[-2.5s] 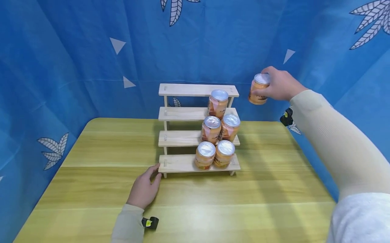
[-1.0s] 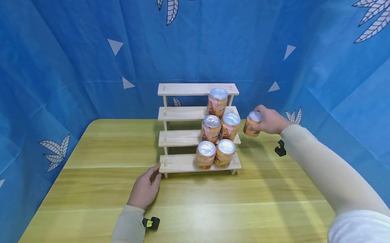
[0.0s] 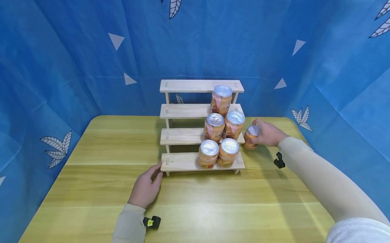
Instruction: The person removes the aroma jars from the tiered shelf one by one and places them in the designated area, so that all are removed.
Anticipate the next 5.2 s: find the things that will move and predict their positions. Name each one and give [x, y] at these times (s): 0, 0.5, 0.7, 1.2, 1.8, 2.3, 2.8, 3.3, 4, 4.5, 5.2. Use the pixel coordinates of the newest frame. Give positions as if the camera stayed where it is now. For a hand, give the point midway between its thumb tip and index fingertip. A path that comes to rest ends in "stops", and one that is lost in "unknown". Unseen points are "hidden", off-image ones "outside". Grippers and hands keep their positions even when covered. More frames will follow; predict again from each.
orange can with silver lid: [221, 99] [221, 99] [221, 99] [221, 99] [221, 99] [221, 99] [222, 100] [222, 100] [223, 98] [227, 96] [240, 93]
right hand: [250, 133] [249, 136] [249, 136] [248, 123] [245, 102] [229, 92] [218, 94] [217, 95] [218, 94] [222, 92] [236, 88]

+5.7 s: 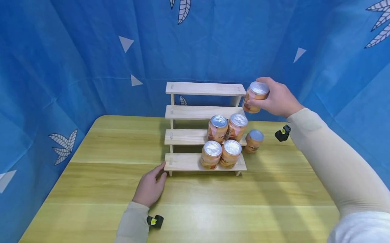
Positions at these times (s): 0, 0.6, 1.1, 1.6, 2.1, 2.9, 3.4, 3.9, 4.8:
orange can with silver lid: [255, 97] [264, 107] [267, 117] [267, 123] [274, 124] [271, 135] [269, 141] [269, 141] [266, 143]
right hand: [252, 92] [261, 102] [264, 113] [264, 118] [271, 119] [268, 132] [266, 137] [266, 136] [264, 124]

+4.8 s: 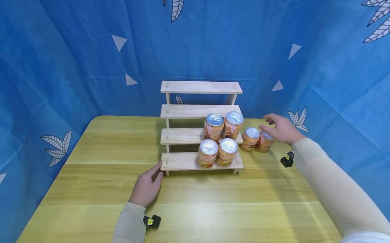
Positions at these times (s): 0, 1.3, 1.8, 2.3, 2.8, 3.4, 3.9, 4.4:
orange can with silver lid: [233, 126] [233, 126] [232, 125] [232, 125] [233, 125] [239, 125] [250, 124] [260, 125]
right hand: [260, 122] [230, 112] [224, 117] [225, 120] [227, 121] [234, 119] [246, 118] [256, 119]

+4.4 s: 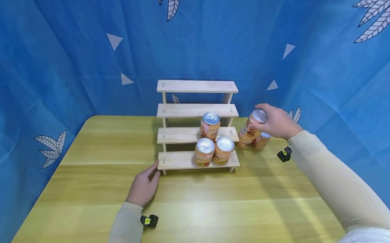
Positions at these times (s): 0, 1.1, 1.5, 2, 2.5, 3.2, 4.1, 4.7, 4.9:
orange can with silver lid: [256, 124] [270, 126] [274, 124] [278, 122] [283, 123] [279, 134] [276, 140] stops
right hand: [251, 117] [266, 119] [270, 118] [274, 116] [280, 117] [276, 128] [273, 134] [275, 131] [274, 130]

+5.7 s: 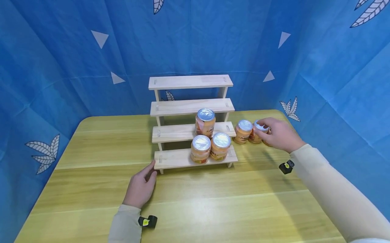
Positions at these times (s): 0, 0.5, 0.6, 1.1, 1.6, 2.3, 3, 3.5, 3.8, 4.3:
right hand: [255, 128] [240, 137] [238, 138] [230, 139] [228, 142] [220, 143] stops

